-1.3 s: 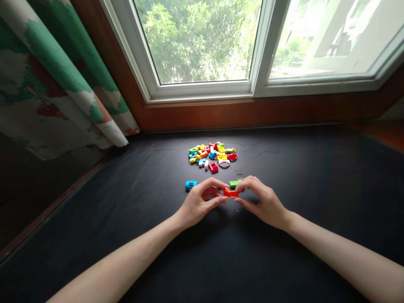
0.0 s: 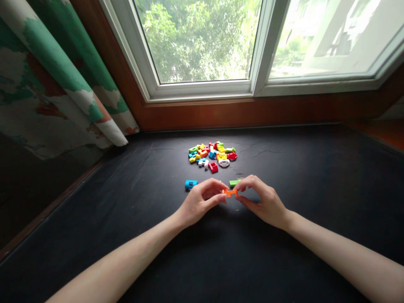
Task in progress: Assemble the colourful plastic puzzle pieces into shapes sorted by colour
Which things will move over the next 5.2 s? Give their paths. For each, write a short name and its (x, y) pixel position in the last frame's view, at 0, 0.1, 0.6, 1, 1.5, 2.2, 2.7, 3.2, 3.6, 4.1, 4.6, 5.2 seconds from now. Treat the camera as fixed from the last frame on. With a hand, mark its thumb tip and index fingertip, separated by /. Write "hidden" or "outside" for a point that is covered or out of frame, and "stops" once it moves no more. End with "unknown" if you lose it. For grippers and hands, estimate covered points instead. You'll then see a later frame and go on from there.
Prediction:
orange plastic puzzle piece: (230, 193) (230, 193) (231, 194) (230, 193) (231, 194) (225, 198) (225, 200) (229, 205) (231, 196) (231, 195) stops
left hand: (229, 196)/(227, 191) (230, 199)/(228, 191) (231, 203)/(227, 190) (228, 198)/(228, 189) (227, 196)/(229, 189) (231, 203)/(231, 193) (230, 202)/(226, 189) (232, 207)/(229, 185) (231, 205)/(229, 186) (230, 200)/(229, 195) stops
right hand: (239, 194)/(238, 191) (239, 194)/(237, 191) (239, 194)/(237, 191) (237, 199)/(239, 195) (236, 199)/(237, 198) (237, 199)/(236, 203) (235, 198)/(235, 199) (230, 207)/(227, 202) (235, 196)/(234, 191) (235, 197)/(235, 191) (234, 201)/(233, 191) (237, 194)/(235, 191)

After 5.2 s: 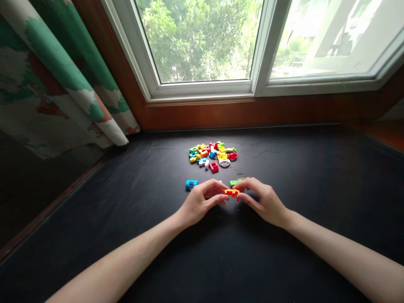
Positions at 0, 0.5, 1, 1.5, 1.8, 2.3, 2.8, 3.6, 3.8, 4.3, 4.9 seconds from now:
orange plastic puzzle piece: (232, 193) (231, 192) (251, 175) (256, 182) stops
left hand: (231, 198)/(229, 192) (230, 200)/(228, 192) (228, 199)/(228, 190) (228, 200)/(229, 196) (229, 200)/(229, 196) (230, 206)/(234, 202) (200, 165)/(203, 160) (201, 163)/(201, 159) (201, 164)/(200, 159) (202, 168)/(200, 161) (198, 162)/(196, 161)
right hand: (237, 193)/(235, 191) (239, 195)/(235, 190) (254, 179)/(253, 173) (259, 185)/(259, 181) (260, 185)/(257, 178) (268, 162)/(265, 162) stops

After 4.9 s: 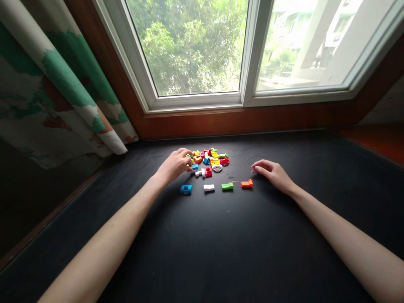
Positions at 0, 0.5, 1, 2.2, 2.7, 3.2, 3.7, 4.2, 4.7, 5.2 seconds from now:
blue plastic puzzle piece: (194, 167) (209, 193) (211, 206) (213, 210) (213, 207) (214, 208) (215, 208) (215, 215) (215, 215) (214, 208)
left hand: (192, 168)/(190, 167) (206, 196)/(204, 193) (208, 210)/(207, 207) (214, 221)/(210, 214) (215, 216)/(209, 213) (214, 216)/(211, 213) (211, 210)/(210, 209) (212, 211)/(216, 206) (212, 212)/(213, 210) (208, 207)/(211, 206)
right hand: (255, 167)/(253, 168) (243, 178)/(239, 176) (221, 208)/(217, 207) (220, 206)/(215, 206) (219, 211)/(215, 202) (217, 218)/(215, 202) (222, 217)/(220, 201) (223, 223)/(226, 210) (223, 221)/(226, 211) (224, 213)/(219, 206)

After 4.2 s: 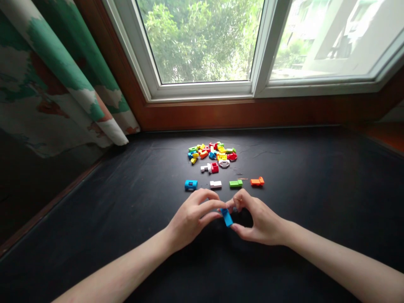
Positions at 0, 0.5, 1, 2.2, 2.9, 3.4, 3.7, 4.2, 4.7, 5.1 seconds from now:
blue plastic puzzle piece: (227, 217) (227, 217) (225, 210) (223, 206) (224, 207) (224, 206) (224, 207) (224, 207) (225, 208) (226, 211)
left hand: (221, 212)/(226, 206) (222, 212)/(222, 211) (217, 208)/(220, 207) (218, 209)/(216, 199) (216, 208)/(218, 205) (217, 209)/(218, 205) (217, 209)/(220, 205) (217, 208)/(222, 205) (220, 215)/(221, 207) (224, 219)/(222, 212)
right hand: (234, 225)/(238, 211) (234, 224)/(238, 213) (234, 214)/(229, 206) (233, 209)/(229, 207) (232, 209)/(230, 209) (232, 210)/(230, 209) (233, 209)/(229, 209) (233, 209)/(229, 210) (234, 206)/(227, 206) (234, 205)/(227, 207)

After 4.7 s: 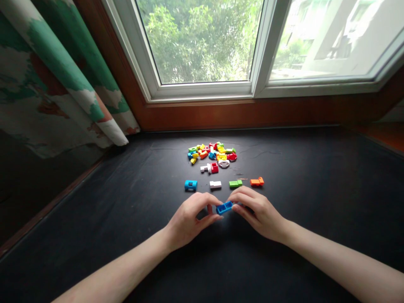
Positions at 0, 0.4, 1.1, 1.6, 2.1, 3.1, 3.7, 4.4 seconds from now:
blue plastic puzzle piece: (225, 208) (226, 211) (225, 214) (225, 213) (224, 217) (189, 190) stops
left hand: (220, 215)/(221, 207) (223, 219)/(222, 212) (226, 222)/(222, 216) (222, 219)/(223, 211) (222, 216)/(220, 213) (188, 192)/(186, 188) (189, 193)/(191, 183) (191, 194)/(191, 189)
right hand: (233, 206)/(227, 206) (233, 206)/(226, 207) (233, 209)/(229, 208) (233, 215)/(228, 212) (231, 219)/(230, 218) (232, 215)/(229, 216) stops

